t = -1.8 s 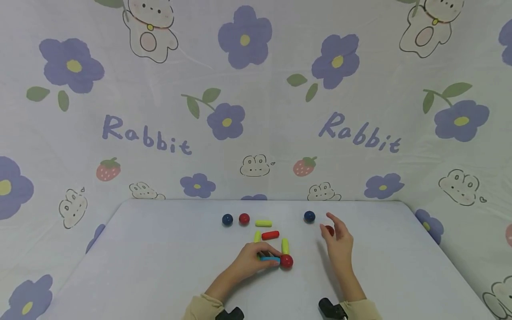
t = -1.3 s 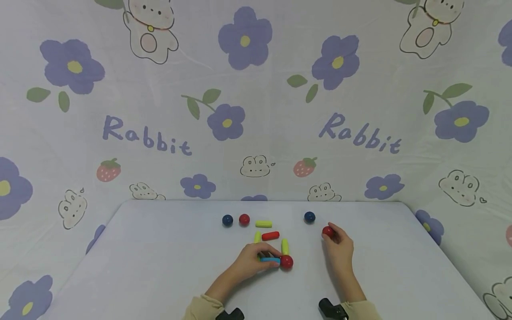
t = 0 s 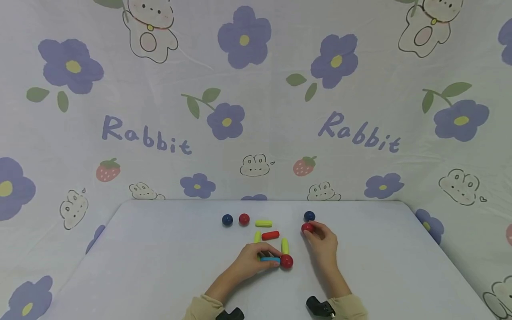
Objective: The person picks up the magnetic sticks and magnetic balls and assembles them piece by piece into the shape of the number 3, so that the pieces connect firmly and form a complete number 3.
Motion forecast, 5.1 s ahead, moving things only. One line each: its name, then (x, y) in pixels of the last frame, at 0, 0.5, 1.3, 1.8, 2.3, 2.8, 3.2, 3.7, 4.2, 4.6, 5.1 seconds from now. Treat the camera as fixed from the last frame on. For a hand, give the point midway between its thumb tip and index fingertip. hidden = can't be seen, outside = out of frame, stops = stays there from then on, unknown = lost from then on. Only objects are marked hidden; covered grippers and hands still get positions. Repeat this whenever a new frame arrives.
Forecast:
red magnetic ball: (307, 228) (295, 228) (286, 230) stops
red magnetic stick: (270, 236) (270, 236) (270, 236) (270, 236) (270, 236) (270, 236) (270, 236) (271, 235) (271, 234) (270, 235) (248, 225)
right hand: (307, 221) (295, 220) (287, 222) stops

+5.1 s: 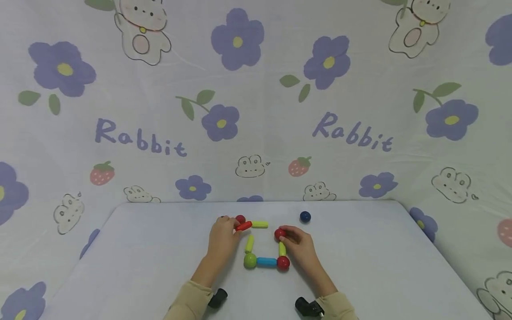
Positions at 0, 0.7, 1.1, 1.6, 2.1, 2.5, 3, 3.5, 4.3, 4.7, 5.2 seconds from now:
left hand: (246, 224) (253, 231) (282, 252) (282, 256) (281, 256) (281, 256) (282, 254) (284, 247) stops
right hand: (283, 226) (283, 226) (283, 226) (284, 222) (283, 222) (283, 224) (282, 225) (283, 225) (297, 209) (285, 208) (268, 211)

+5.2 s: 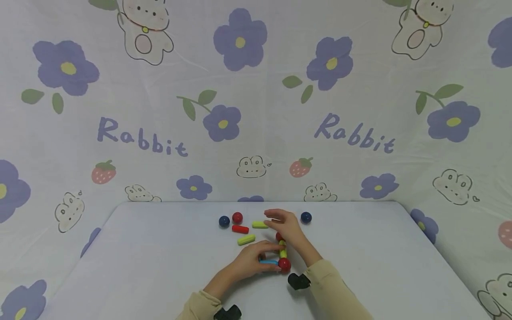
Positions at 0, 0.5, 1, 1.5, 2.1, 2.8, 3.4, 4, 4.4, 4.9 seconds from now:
yellow magnetic stick: (260, 225) (259, 224) (262, 224) (269, 220) (277, 221) stops
dark blue magnetic ball: (306, 218) (306, 218) (306, 218) (306, 218) (306, 218) (306, 218) (307, 212) (308, 207) (306, 206) (306, 219)
right hand: (269, 211) (265, 216) (266, 218) (274, 212) (281, 213) (283, 215) (293, 208) (305, 203) (304, 201) (303, 207)

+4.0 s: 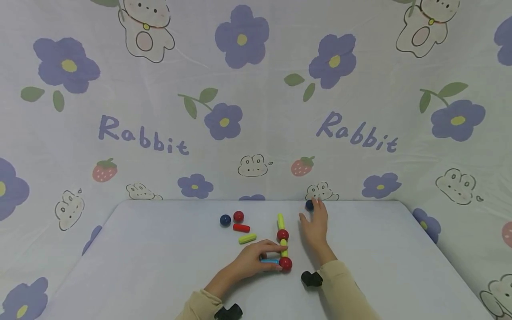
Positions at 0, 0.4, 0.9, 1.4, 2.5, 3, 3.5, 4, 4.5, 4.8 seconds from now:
dark blue magnetic ball: (310, 205) (308, 205) (307, 218) (300, 219) (295, 207) (286, 207) (280, 209) (280, 211) stops
left hand: (286, 248) (286, 248) (286, 248) (286, 248) (286, 248) (285, 248) (285, 248) (286, 248) (284, 246) (274, 230)
right hand: (307, 202) (305, 200) (304, 206) (297, 210) (294, 202) (288, 202) (283, 203) (284, 206) stops

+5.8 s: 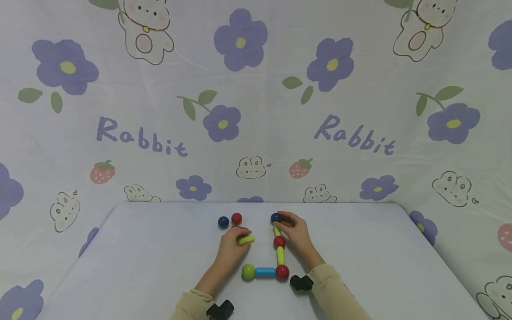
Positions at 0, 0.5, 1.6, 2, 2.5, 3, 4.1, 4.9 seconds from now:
yellow magnetic stick: (246, 240) (245, 240) (257, 219) (261, 217) stops
left hand: (255, 230) (253, 232) (264, 214) (267, 213) (269, 213) (269, 212) (249, 208) (246, 211)

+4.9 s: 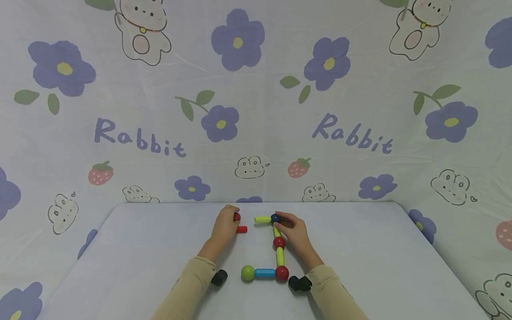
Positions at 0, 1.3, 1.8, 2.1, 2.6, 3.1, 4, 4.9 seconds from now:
red magnetic ball: (236, 217) (244, 216) (247, 217) (248, 218) stops
left hand: (245, 211) (252, 211) (253, 211) (254, 212) (254, 212) (255, 214) (251, 218) (246, 223)

